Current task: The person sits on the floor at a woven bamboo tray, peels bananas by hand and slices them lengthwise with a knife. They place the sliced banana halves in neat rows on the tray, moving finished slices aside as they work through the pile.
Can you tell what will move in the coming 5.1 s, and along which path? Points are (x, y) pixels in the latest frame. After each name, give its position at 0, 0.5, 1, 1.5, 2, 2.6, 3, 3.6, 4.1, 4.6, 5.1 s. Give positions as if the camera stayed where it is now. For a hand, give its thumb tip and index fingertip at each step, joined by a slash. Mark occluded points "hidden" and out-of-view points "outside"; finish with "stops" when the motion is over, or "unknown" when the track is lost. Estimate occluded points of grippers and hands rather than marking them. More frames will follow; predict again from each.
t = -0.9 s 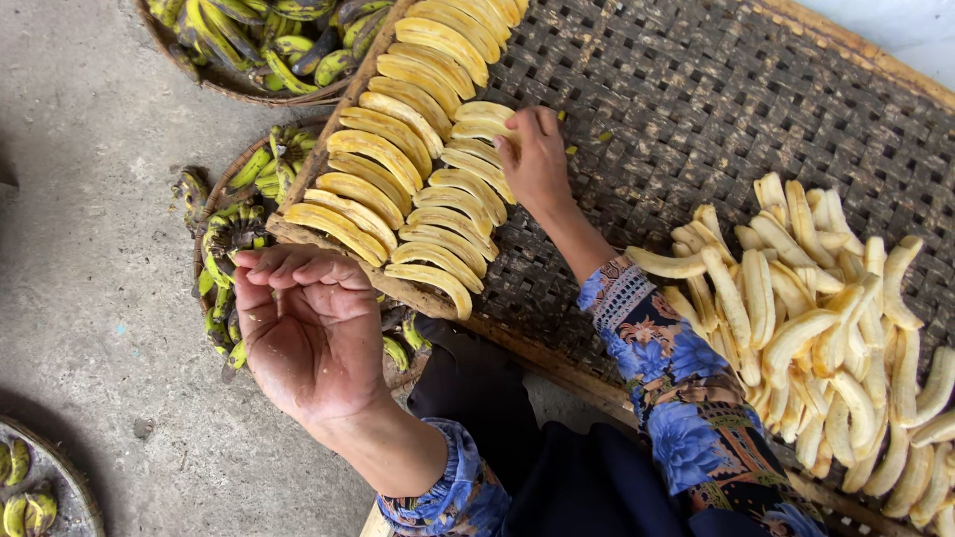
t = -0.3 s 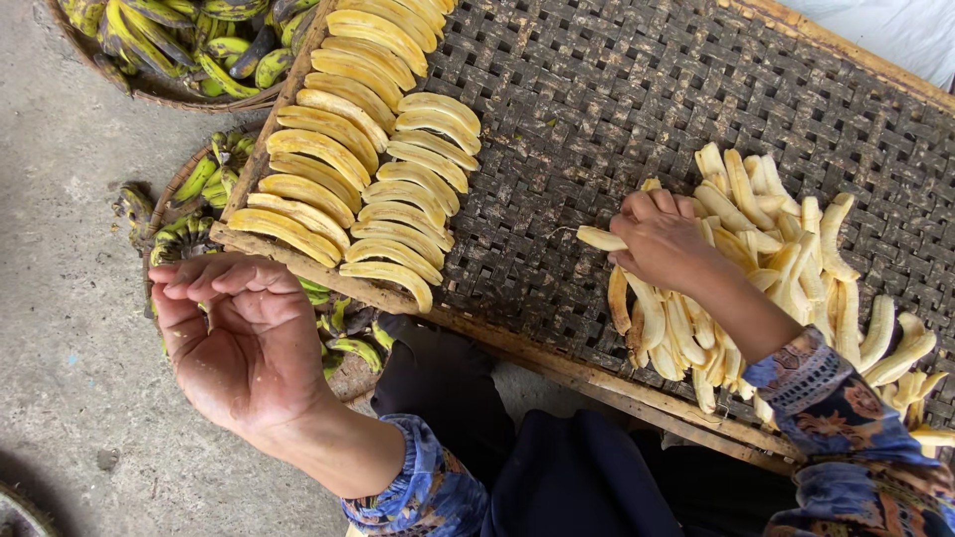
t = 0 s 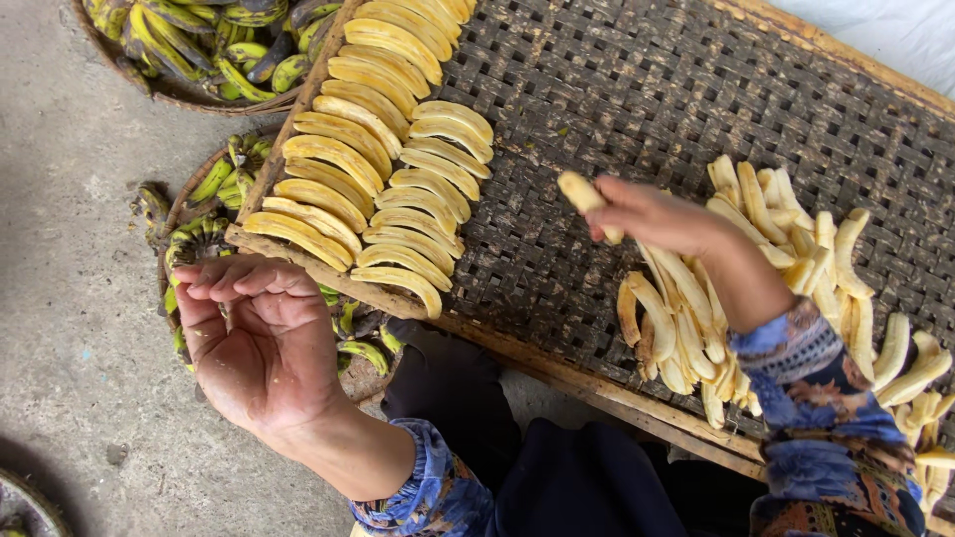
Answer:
peeled banana slice: (589, 204) (454, 74) (458, 78) (468, 51) (470, 68) (477, 85) stops
peeled banana slice: hidden hidden hidden hidden hidden hidden hidden hidden (643, 238) (534, 60) (488, 63)
peeled banana slice: hidden hidden hidden hidden hidden hidden hidden hidden (646, 234) (534, 56) (490, 59)
left hand: (179, 285)/(180, 289) (192, 275)/(187, 266) (186, 279)/(179, 270) (191, 276)/(186, 267) (193, 273)/(187, 265) (188, 276)/(188, 276) (175, 286)/(181, 300) (185, 281)/(186, 284) (172, 285)/(169, 286) (203, 261)/(199, 252) (216, 238)/(216, 225)
right hand: (587, 221)/(588, 216) (456, 89)/(469, 73) (472, 89)/(476, 68) (478, 57)/(478, 36) (497, 70)/(508, 68) (522, 78)/(530, 78) (649, 250)/(666, 216) (647, 280)/(666, 258) (644, 259)/(652, 235) (544, 70)/(543, 56) (495, 73)/(494, 54)

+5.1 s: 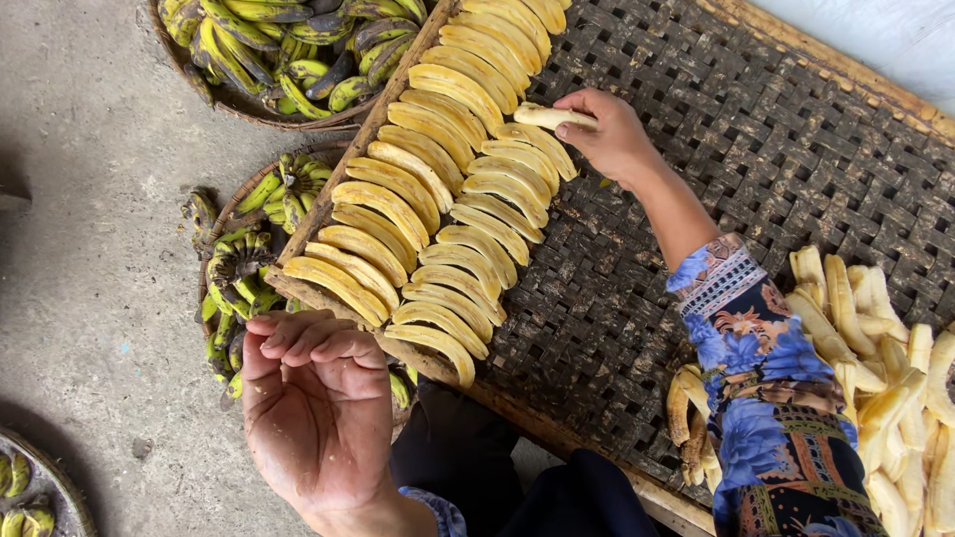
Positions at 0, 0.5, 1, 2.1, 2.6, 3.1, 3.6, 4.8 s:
peeled banana slice: (554, 119) (558, 138) stops
peeled banana slice: (557, 115) (553, 107) (568, 89) (562, 119) stops
peeled banana slice: hidden hidden hidden (760, 394) (735, 363) (580, 78) (554, 86) (572, 75)
left hand: (247, 341)/(247, 331) (258, 340)/(257, 335) (264, 341)/(262, 334) (235, 357)/(239, 375) (272, 352)/(278, 368) (286, 342)/(287, 333) stops
right hand: (559, 130)/(561, 109) (558, 126)/(564, 108) (571, 99)/(583, 83) (741, 374)/(753, 329) (715, 367)/(717, 346) (600, 76)/(610, 69) (554, 98)/(565, 80) (595, 93)/(601, 86)

